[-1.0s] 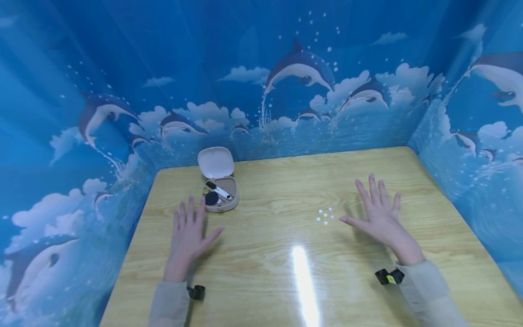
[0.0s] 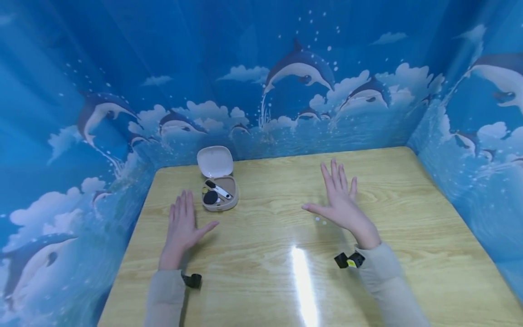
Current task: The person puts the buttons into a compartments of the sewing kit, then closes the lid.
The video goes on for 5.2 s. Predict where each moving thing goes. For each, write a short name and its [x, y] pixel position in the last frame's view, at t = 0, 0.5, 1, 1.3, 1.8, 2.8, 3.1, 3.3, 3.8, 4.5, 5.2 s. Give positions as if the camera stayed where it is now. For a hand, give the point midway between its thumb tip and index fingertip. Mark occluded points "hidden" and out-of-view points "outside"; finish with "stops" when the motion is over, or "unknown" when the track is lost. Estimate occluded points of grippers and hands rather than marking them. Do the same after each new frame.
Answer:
beige sewing kit with white lid: [218, 184] [218, 184] [218, 184] [218, 184] [218, 184] [218, 184] [220, 184] [223, 185] [231, 188] [247, 193] [266, 199]
right hand: [312, 184] [284, 184] [257, 187] [245, 187] [233, 191] [229, 190] [232, 190] [235, 191] [243, 194] [259, 200] [278, 208]

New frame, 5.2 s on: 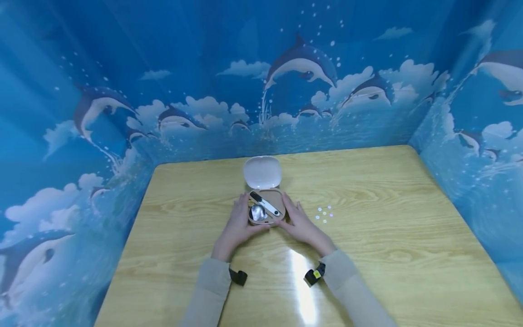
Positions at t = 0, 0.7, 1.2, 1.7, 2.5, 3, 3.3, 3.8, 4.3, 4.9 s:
beige sewing kit with white lid: [266, 197] [278, 203] stops
left hand: [258, 209] [271, 215] [271, 214] stops
right hand: [278, 206] [293, 213] [308, 200] [337, 190] [332, 204] [329, 207] [329, 207] [329, 207] [329, 207] [330, 201]

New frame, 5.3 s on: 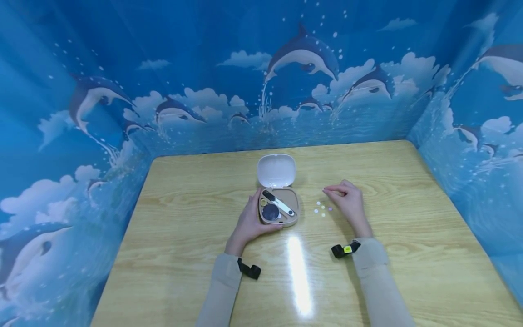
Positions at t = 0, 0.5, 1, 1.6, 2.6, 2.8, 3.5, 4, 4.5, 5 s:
small white button: [324, 190] [305, 187] [287, 190] [281, 194] stops
right hand: [324, 190] [306, 186] [287, 190] [280, 194] [285, 190] [290, 190] [314, 194] [317, 200] stops

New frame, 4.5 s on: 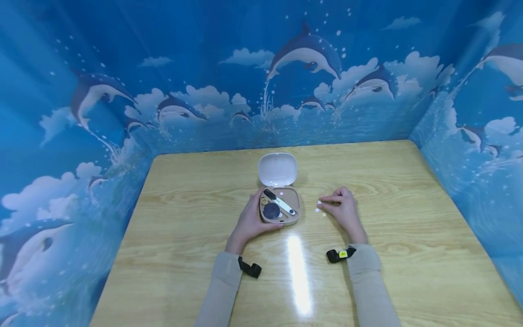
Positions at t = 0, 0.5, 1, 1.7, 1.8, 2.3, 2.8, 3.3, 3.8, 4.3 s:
small white button: [320, 203] [319, 202] [319, 203] [319, 202] [319, 202] [319, 202] [319, 202] [321, 199] [317, 194] [308, 191]
right hand: [320, 203] [319, 203] [319, 203] [320, 203] [320, 203] [320, 203] [320, 204] [321, 200] [318, 194] [309, 192]

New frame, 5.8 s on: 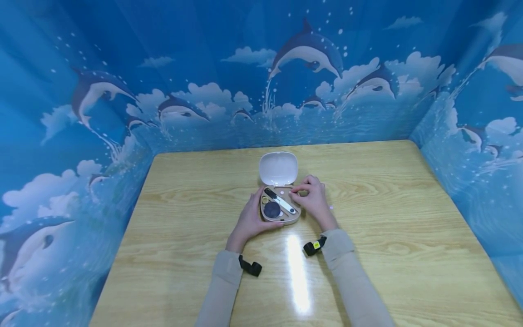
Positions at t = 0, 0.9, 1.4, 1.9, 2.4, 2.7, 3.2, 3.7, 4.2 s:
right hand: [290, 193] [295, 191] [310, 189] [325, 195] [332, 201] [332, 204] [335, 208] stops

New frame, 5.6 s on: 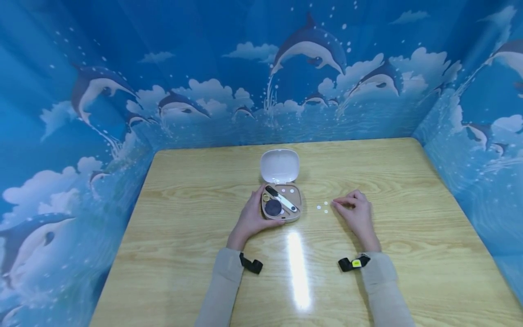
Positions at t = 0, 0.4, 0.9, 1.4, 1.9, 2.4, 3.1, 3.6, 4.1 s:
small white button: [333, 203] [331, 196] [320, 190] [304, 188] [294, 193] [292, 196] stops
right hand: [334, 203] [332, 197] [321, 190] [304, 188] [292, 194] [291, 197] [291, 196] [296, 190] [305, 186]

